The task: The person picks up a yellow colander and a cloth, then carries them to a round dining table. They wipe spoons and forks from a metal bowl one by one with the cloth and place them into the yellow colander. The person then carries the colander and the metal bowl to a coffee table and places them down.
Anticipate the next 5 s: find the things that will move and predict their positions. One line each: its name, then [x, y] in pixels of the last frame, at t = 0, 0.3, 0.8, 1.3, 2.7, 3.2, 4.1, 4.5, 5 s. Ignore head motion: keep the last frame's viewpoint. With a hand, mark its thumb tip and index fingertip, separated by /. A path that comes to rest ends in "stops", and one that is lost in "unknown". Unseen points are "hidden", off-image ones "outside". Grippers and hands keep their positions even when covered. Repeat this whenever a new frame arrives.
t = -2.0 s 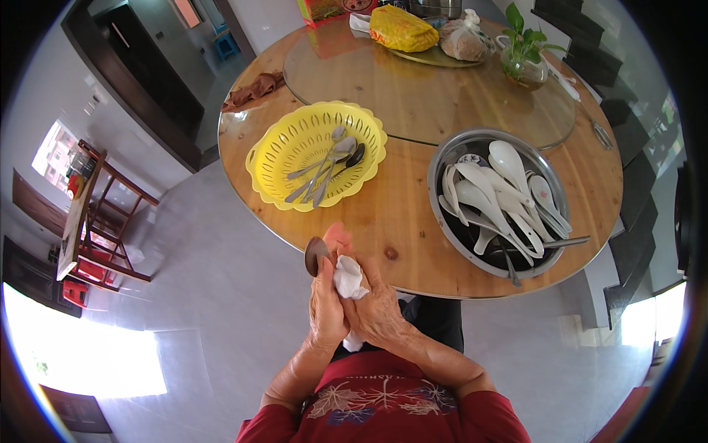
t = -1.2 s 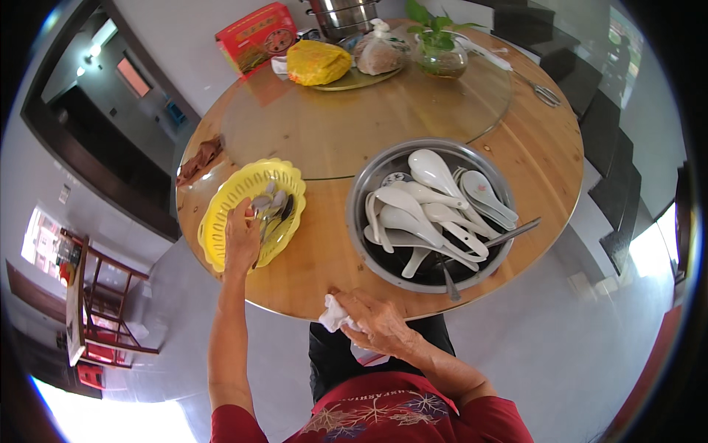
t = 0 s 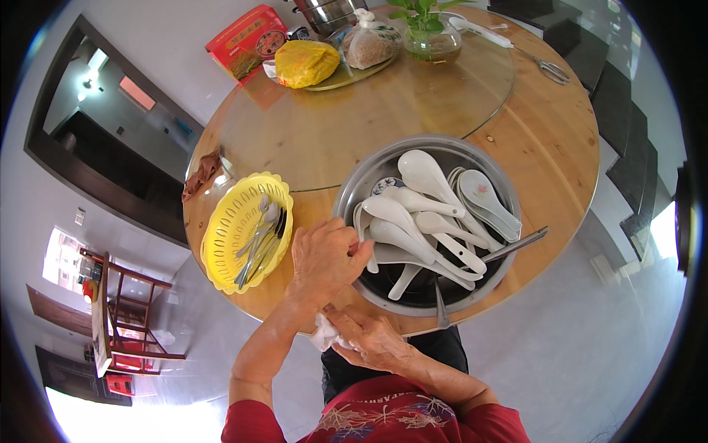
white wiping cloth: [327, 333] [329, 331] [345, 321] [305, 300] [312, 336] [301, 331] [309, 317] [309, 365] [277, 356]
small white plastic spoon: [360, 225] [346, 217] [313, 292] [313, 311] [325, 341] [299, 303] [283, 314] [277, 319] [265, 332]
left hand: [369, 246]/[351, 253] [331, 237]/[321, 247] [304, 317]/[300, 326] [306, 323]/[307, 331] [308, 334]/[327, 346] [285, 343]/[308, 320] [299, 333]/[308, 322] [255, 338]/[280, 324] [242, 359]/[244, 320]
right hand: [336, 344]/[332, 313] [339, 340]/[328, 305] [341, 328]/[343, 296] [315, 311]/[303, 298] [306, 329]/[298, 309] [307, 332]/[290, 312] [302, 308]/[307, 305] [321, 372]/[301, 355] [283, 366]/[263, 354]

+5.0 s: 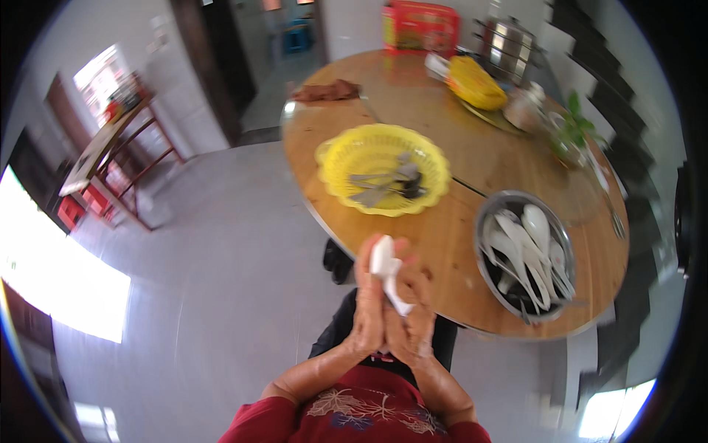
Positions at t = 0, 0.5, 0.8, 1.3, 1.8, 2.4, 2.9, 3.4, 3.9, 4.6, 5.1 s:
yellow plastic colander: [384, 169] [384, 169] [384, 169] [384, 169] [384, 169] [391, 189] [330, 190] [174, 268] [106, 354] [71, 399] hidden
metal bowl of white spoons: [524, 256] [524, 256] [524, 256] [524, 256] [524, 256] [521, 252] [456, 197] [277, 188] [135, 269] [76, 334] [61, 366]
white wiping cloth: [395, 288] [412, 279] [396, 277] [497, 381] [527, 355] [518, 361] hidden hidden hidden [86, 319] [63, 354]
small white plastic spoon: [381, 260] [392, 261] [373, 236] [373, 155] [382, 176] [382, 176] [319, 178] [156, 268] [95, 355] [66, 401] hidden
left hand: [366, 272]/[373, 237] [377, 272]/[391, 262] [378, 254]/[390, 239] [379, 166]/[379, 163] [377, 178]/[374, 150] [343, 196]/[351, 204] [288, 224]/[301, 222] [170, 321]/[175, 311] [116, 385]/[121, 381] [79, 415]/[80, 412] unknown
right hand: [385, 302]/[386, 278] [411, 282]/[410, 267] [381, 298]/[394, 267] [523, 357]/[513, 348] [532, 340]/[543, 318] [535, 329]/[531, 323] [469, 218]/[463, 217] [290, 197]/[287, 198] [145, 244]/[146, 246] [76, 315]/[80, 317] [57, 349]/[61, 352]

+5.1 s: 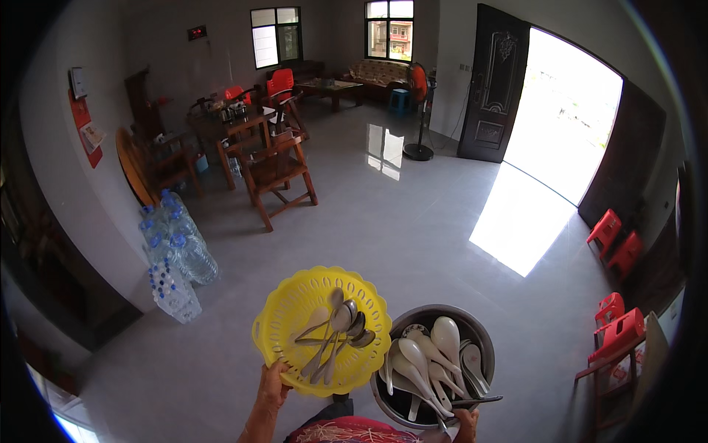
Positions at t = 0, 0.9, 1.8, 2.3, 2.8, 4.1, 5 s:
yellow plastic colander: [323, 330] [350, 158] [349, 114] [347, 101] [337, 93] [332, 85] [332, 93]
metal bowl of white spoons: [433, 367] [410, 185] [388, 124] [379, 111] [365, 102] [353, 89] [350, 87]
white wiping cloth: [436, 436] [427, 215] [397, 136] [385, 120] [370, 108] [354, 93] [350, 89]
small white plastic spoon: [314, 322] [342, 165] [343, 122] [343, 107] [332, 100] [329, 91] [329, 101]
left hand: [283, 363]/[292, 365] [332, 180]/[334, 181] [337, 126]/[336, 128] [337, 110]/[337, 112] [329, 102]/[329, 104] [326, 91]/[326, 93] [326, 100]/[327, 103]
right hand: [455, 411]/[450, 408] [429, 201]/[427, 204] [400, 130]/[400, 132] [388, 116]/[388, 117] [373, 106]/[373, 107] [357, 91]/[358, 93] [353, 88]/[353, 89]

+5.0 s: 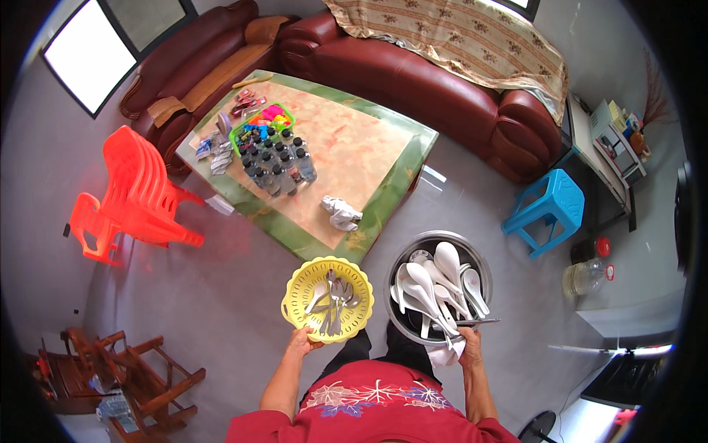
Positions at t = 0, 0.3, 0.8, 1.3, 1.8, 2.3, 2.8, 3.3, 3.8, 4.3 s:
yellow plastic colander: [329, 299] [327, 264] [337, 218] [332, 216] [331, 216] [348, 248] stops
metal bowl of white spoons: [438, 288] [416, 243] [399, 183] [385, 174] stops
white wiping cloth: [445, 353] [433, 305] [420, 229] [404, 214] [409, 231] [421, 391] outside outside hidden hidden
small white plastic spoon: [317, 295] [315, 271] [320, 239] [314, 237] [316, 224] hidden hidden hidden hidden hidden
left hand: [313, 329]/[316, 324] [313, 301]/[316, 299] [319, 265]/[322, 266] [308, 260]/[312, 262] [307, 244]/[313, 253] [350, 322]/[352, 332] outside outside outside unknown
right hand: [460, 330]/[455, 323] [442, 282]/[439, 275] [424, 210]/[419, 207] [407, 198]/[404, 195] [412, 221]/[414, 218] [433, 384]/[436, 376] outside outside unknown

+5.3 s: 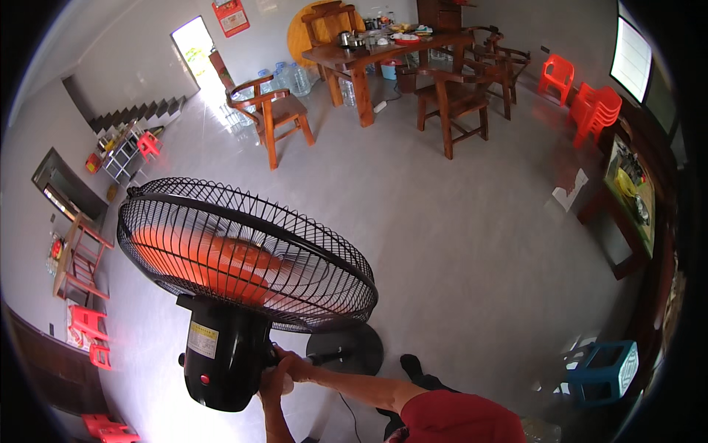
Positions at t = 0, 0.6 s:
white wiping cloth: [287, 384] [287, 399]
black and orange pedestal fan: [241, 271] [286, 286]
left hand: [288, 360]/[268, 353] [298, 376]/[287, 362]
right hand: [266, 370]/[264, 347] [277, 381]/[284, 360]

